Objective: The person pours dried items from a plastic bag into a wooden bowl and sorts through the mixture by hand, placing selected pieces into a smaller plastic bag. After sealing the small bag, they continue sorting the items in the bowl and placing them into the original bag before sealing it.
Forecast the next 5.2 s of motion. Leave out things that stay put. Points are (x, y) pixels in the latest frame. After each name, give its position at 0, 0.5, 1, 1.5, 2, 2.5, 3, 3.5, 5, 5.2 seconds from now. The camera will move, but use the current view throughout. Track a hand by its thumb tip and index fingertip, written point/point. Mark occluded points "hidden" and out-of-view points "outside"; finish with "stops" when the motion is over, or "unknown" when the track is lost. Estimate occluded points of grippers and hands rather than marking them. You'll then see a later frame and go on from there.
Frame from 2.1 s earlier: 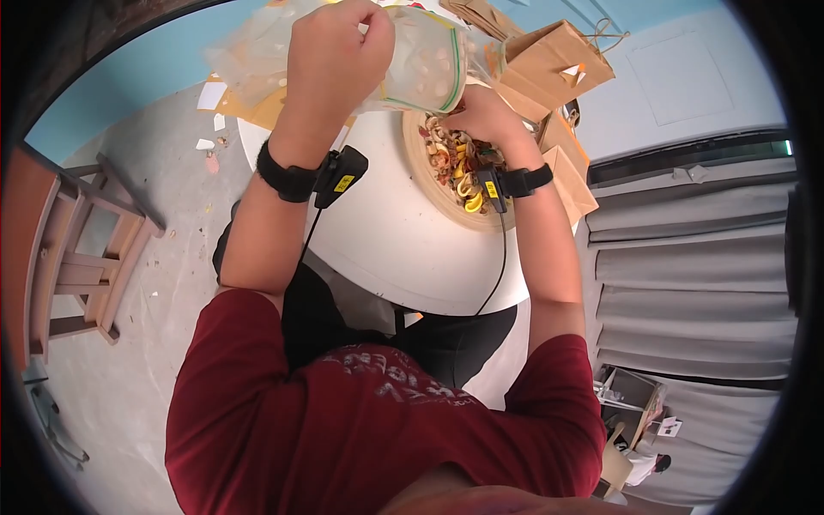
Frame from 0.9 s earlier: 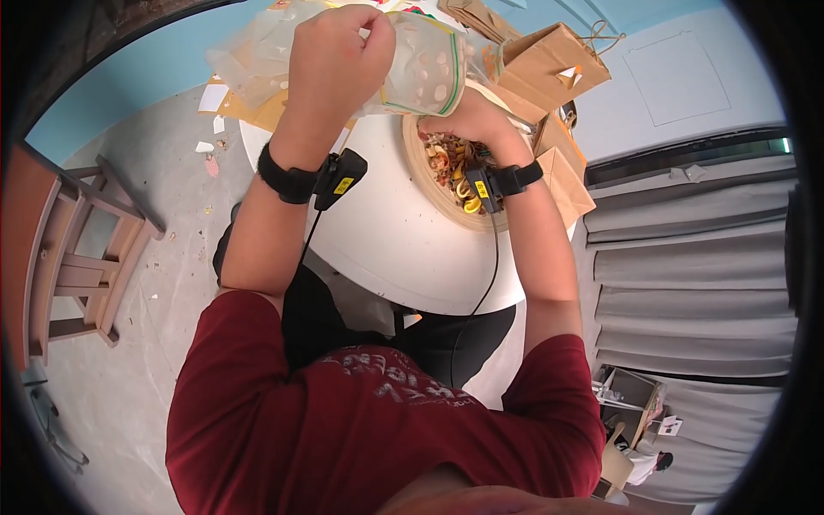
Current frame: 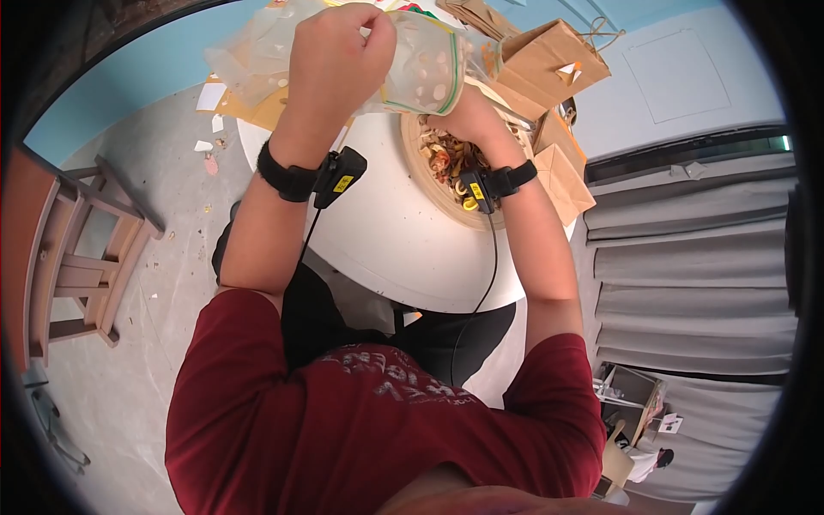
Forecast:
clear zip bag with green seal: (409, 63) (418, 70) (425, 81) (445, 94) (460, 76) (471, 69) (532, 107) (525, 91) (503, 88) (519, 104)
small teal dried piece: hidden (491, 70) (458, 79) hidden hidden hidden hidden hidden hidden hidden
left hand: (386, 21)/(382, 21) (402, 30)/(397, 30) (416, 40)/(409, 35) (432, 46)/(423, 41) (481, 18)/(459, 10) (476, 49)/(450, 40) (539, 109)/(548, 79) (533, 145)/(535, 137) (505, 81)/(503, 62) (524, 106)/(524, 86)
right hand: (429, 119)/(427, 93) (498, 78)/(494, 64) (469, 77)/(457, 74) (546, 153)/(540, 150) (579, 177)/(573, 173) (566, 166)/(558, 165) (522, 167)/(512, 154) (513, 168)/(507, 163) (523, 170)/(529, 160) (532, 160)/(536, 154)

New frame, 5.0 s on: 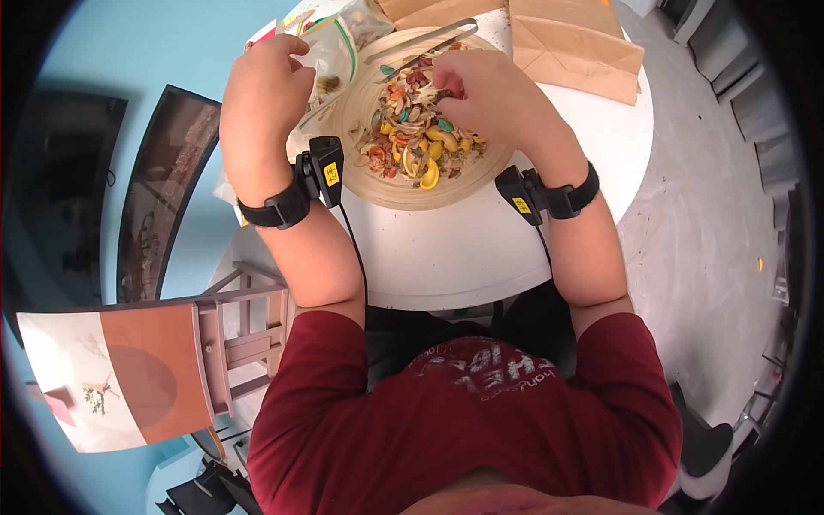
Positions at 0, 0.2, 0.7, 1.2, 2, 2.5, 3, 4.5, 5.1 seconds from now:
clear zip bag with green seal: (324, 67) (336, 68) (339, 43) (344, 69) (342, 57) (339, 63) (344, 64) (333, 67) (337, 66)
left hand: (306, 69)/(300, 53) (332, 69)/(327, 46) (405, 79)/(403, 60) (331, 66)/(327, 41) (369, 68)/(365, 63) (365, 71)/(360, 55) (370, 74)/(362, 67) (407, 87)/(409, 74) (418, 94)/(412, 80)
right hand: (447, 99)/(448, 81) (438, 83)/(445, 69) (430, 71)/(427, 66) (454, 104)/(437, 99) (442, 83)/(421, 81) (447, 101)/(449, 98) (443, 79)/(438, 73) (455, 98)/(447, 94) (450, 85)/(446, 81)

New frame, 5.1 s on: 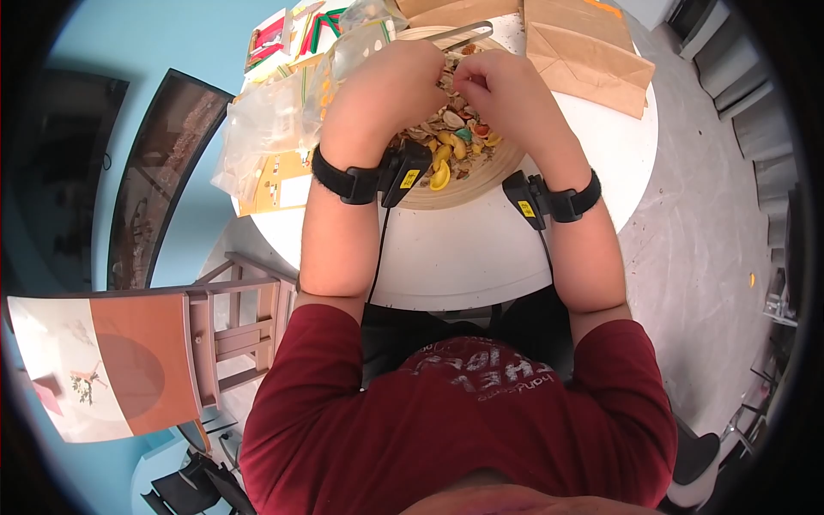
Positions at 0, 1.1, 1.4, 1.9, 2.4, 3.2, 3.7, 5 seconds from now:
clear zip bag with green seal: (353, 59) (350, 58) (349, 59) (350, 76) (377, 66) (368, 74) (322, 67) (350, 79)
left hand: (434, 93)/(428, 79) (435, 81)/(427, 72) (428, 83)/(428, 78) (428, 92)/(429, 91) (366, 65)/(361, 48) (347, 76)/(331, 79) (279, 65)/(267, 75) (313, 81)/(332, 55)
right hand: (466, 87)/(462, 83) (459, 79)/(450, 79) (467, 101)/(458, 93) (461, 95)/(453, 91) (462, 100)/(459, 93) (505, 35)/(513, 29) (493, 79)/(480, 61) (467, 73)/(463, 72)

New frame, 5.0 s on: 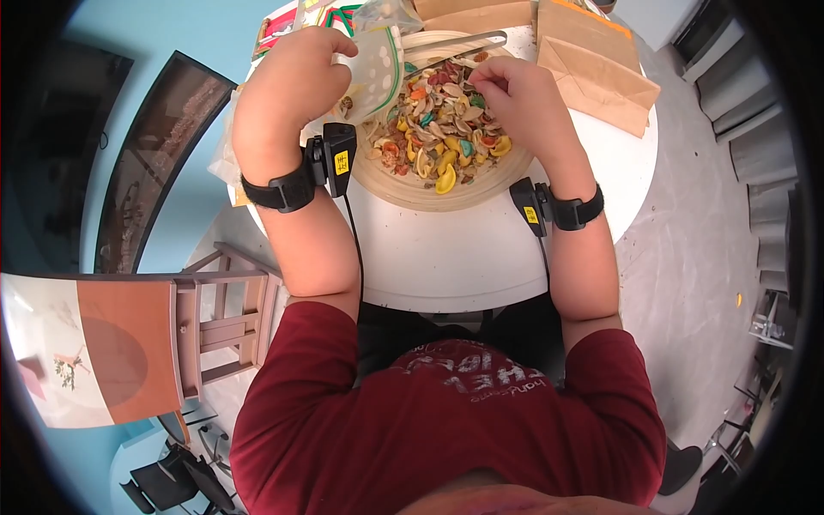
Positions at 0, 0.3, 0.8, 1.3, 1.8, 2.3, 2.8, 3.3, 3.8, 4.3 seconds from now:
clear zip bag with green seal: (366, 75) (374, 75) (369, 72) (384, 78) (379, 76) (374, 75) (379, 77) (343, 68) (384, 77) hidden
green dried piece: (478, 100) (478, 100) (478, 100) (474, 100) (452, 79) hidden hidden hidden hidden hidden
left hand: (329, 74)/(349, 50) (387, 65)/(389, 29) (392, 69)/(394, 57) (366, 73)/(372, 51) (428, 76)/(421, 58) (358, 65)/(356, 39) (399, 79)/(397, 48) (442, 82)/(433, 59) (368, 73)/(365, 45) (413, 85)/(412, 65)
right hand: (482, 80)/(477, 79) (468, 79)/(462, 73) (473, 75)/(465, 65) (483, 101)/(473, 88) (469, 78)/(466, 74) (491, 98)/(485, 89) (486, 104)/(479, 95) (463, 78)/(457, 63) (473, 108)/(458, 87) (476, 111)/(469, 97)

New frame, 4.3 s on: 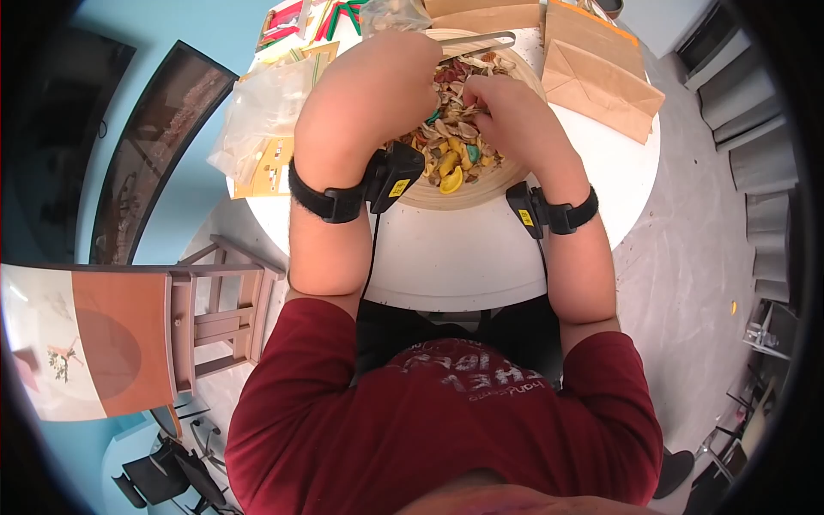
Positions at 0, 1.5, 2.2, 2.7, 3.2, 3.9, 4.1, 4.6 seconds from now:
clear zip bag with green seal: hidden (397, 92) (395, 84) (392, 77) (339, 56) (391, 87) (378, 85) (351, 83)
left hand: (422, 83)/(421, 62) (433, 70)/(427, 52) (382, 75)/(371, 54) (366, 68)/(358, 42) (295, 41)/(295, 17) (389, 64)/(375, 58) (442, 75)/(435, 64) (460, 85)/(456, 71)
right hand: (483, 111)/(477, 97) (472, 79)/(469, 72) (509, 100)/(495, 76) (502, 99)/(489, 76) (498, 102)/(485, 88) (489, 101)/(481, 90) (489, 102)/(483, 94) (471, 86)/(460, 72)

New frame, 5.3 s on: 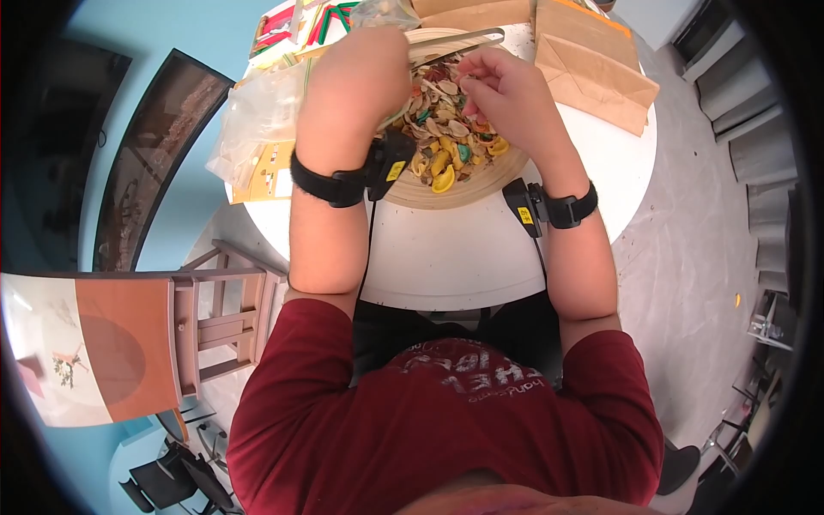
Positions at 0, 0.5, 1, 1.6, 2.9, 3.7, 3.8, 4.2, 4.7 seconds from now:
clear zip bag with green seal: (360, 75) (352, 77) (358, 75) (315, 72) (343, 71) (338, 71) (329, 72) (299, 76) (319, 66)
pale dried slice: hidden (477, 73) (519, 30) hidden hidden hidden hidden hidden hidden
dark round dried piece: hidden hidden (468, 80) (468, 80) (472, 89) (326, 86) (327, 91) (312, 87) hidden
left hand: (393, 75)/(388, 65) (320, 72)/(320, 51) (324, 75)/(330, 55) (260, 62)/(258, 49) (330, 101)/(324, 89) (333, 104)/(307, 71) (318, 103)/(294, 69) (262, 90)/(263, 63) (313, 85)/(286, 54)
right hand: (464, 81)/(459, 72) (476, 74)/(474, 65) (519, 37)/(535, 35) (495, 64)/(479, 50) (476, 95)/(477, 81) (420, 95)/(413, 77) (433, 89)/(425, 71) (515, 80)/(509, 71) (507, 103)/(501, 85)

